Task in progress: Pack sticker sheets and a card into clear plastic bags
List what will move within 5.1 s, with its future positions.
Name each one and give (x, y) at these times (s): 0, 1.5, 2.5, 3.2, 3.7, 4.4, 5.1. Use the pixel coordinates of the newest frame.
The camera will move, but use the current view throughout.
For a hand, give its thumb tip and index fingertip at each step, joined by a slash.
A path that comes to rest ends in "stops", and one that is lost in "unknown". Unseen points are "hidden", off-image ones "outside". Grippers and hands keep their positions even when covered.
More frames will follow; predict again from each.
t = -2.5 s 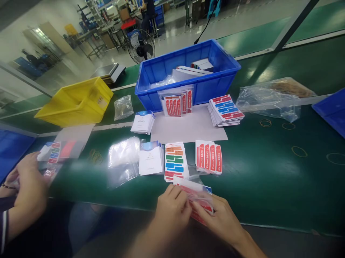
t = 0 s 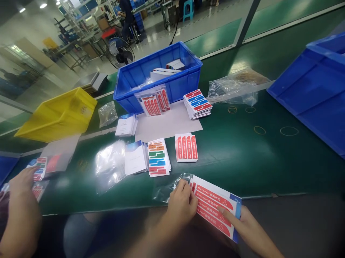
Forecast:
bundle of red sticker sheets and card: (214, 205) (205, 207) (179, 197) (198, 193) (195, 195) (161, 120) (149, 107)
clear plastic bag: (171, 189) (189, 189) (178, 194) (198, 193) (195, 195) (161, 118) (149, 105)
left hand: (188, 192)/(193, 196) (193, 200)/(196, 206) (172, 192)/(171, 204) (186, 190)/(188, 193) (187, 194)/(191, 196) (121, 174)/(120, 166) (129, 183)/(137, 182)
right hand: (217, 205)/(210, 204) (210, 196)/(207, 204) (187, 222)/(186, 195) (207, 193)/(202, 195) (195, 193)/(188, 195) (149, 104)/(150, 106) (138, 171)/(132, 167)

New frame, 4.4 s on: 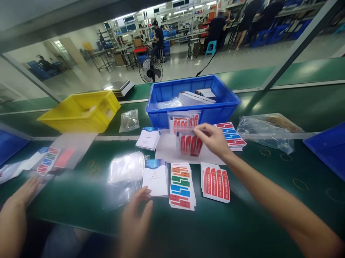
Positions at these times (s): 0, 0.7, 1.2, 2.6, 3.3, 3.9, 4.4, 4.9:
bundle of red sticker sheets and card: (190, 144) (179, 127) stops
clear plastic bag: (190, 142) (179, 124) stops
white card with blue header: (155, 177) (155, 176) (157, 216) (202, 238) (203, 242) (203, 241) (200, 239) (189, 220)
multicolored sticker sheet: (181, 186) (181, 186) (180, 186) (201, 242) (202, 246) (201, 244) (199, 242) (189, 229)
red sticker sheet: (217, 183) (217, 183) (217, 183) (217, 183) (217, 183) (217, 183) (220, 185) (209, 236)
left hand: (150, 199)/(147, 188) (149, 209)/(156, 210) (148, 215)/(150, 202) (195, 251)/(194, 227) (196, 255)/(195, 233) (192, 249)/(192, 233) (192, 244)/(192, 232) (194, 230)/(199, 223)
right hand: (195, 131)/(193, 132) (158, 196)/(151, 188) (182, 178)/(181, 176) (218, 172)/(215, 166) (214, 184)/(213, 172) (220, 199)/(216, 184) (224, 203)/(219, 187) outside/(208, 230)

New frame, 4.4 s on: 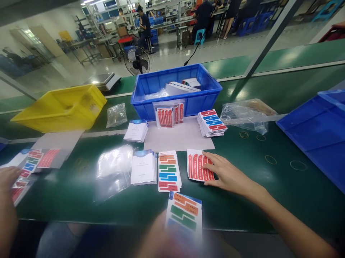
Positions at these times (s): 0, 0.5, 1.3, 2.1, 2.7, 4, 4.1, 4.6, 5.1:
white card with blue header: (185, 215) (174, 200) (201, 212) (191, 208) (183, 205) (185, 208) (184, 208) (189, 207) (209, 212)
multicolored sticker sheet: (184, 217) (173, 208) (201, 213) (189, 209) (180, 205) (183, 208) (183, 208) (187, 206) (207, 212)
red sticker sheet: (202, 167) (189, 210) (201, 214) (189, 213) (179, 213) (188, 217) (188, 216) (192, 215) (210, 215)
clear plastic bag: hidden hidden (110, 176) (110, 176) (156, 192) (192, 187) (192, 187) (177, 205) (145, 207)
left hand: (176, 220)/(177, 210) (176, 206)/(182, 201) (174, 209)/(171, 194) (122, 186)/(123, 191) (158, 203)/(157, 211) (184, 210)/(186, 218) (181, 207)/(183, 217) (189, 223)/(191, 227) (142, 207)/(144, 217)
right hand: (205, 182)/(202, 169) (193, 230)/(189, 205) (203, 212)/(199, 215) unknown

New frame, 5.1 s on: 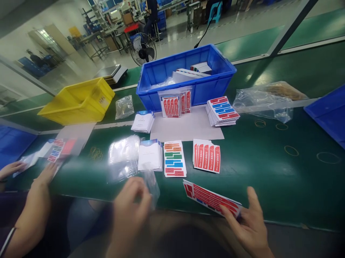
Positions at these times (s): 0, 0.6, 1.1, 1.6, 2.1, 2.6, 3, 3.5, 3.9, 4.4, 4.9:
white card with blue header: (213, 199) (227, 207) (216, 213) (217, 213) (216, 213) (217, 214) (212, 210) (195, 206) (172, 206) (179, 203) (192, 193)
multicolored sticker sheet: (211, 199) (220, 203) (214, 211) (215, 212) (214, 212) (215, 213) (210, 209) (194, 206) (172, 206) (179, 203) (192, 193)
red sticker sheet: (214, 201) (222, 210) (215, 219) (217, 219) (216, 219) (217, 220) (212, 215) (197, 212) (171, 206) (179, 204) (192, 194)
clear plastic bag: (148, 188) (158, 194) (173, 192) (175, 191) (174, 191) (177, 190) (178, 191) (176, 196) (168, 209) (170, 206) (185, 190)
left hand: (147, 189)/(148, 197) (169, 197)/(173, 202) (189, 197)/(195, 199) (192, 197)/(198, 199) (192, 196)/(196, 200) (195, 198)/(200, 203) (194, 201)/(197, 204) (192, 207)/(195, 213) (171, 202)/(168, 215) (173, 206)/(173, 208) (184, 194)/(187, 196)
right hand: (221, 204)/(228, 184) (224, 209)/(219, 203) (218, 212)/(211, 207) (218, 212)/(212, 208) (218, 213)/(210, 207) (220, 212)/(210, 209) (216, 201)/(209, 201) (202, 200)/(199, 185) (196, 256)/(186, 220) (191, 213)/(183, 205) (207, 196)/(199, 197)

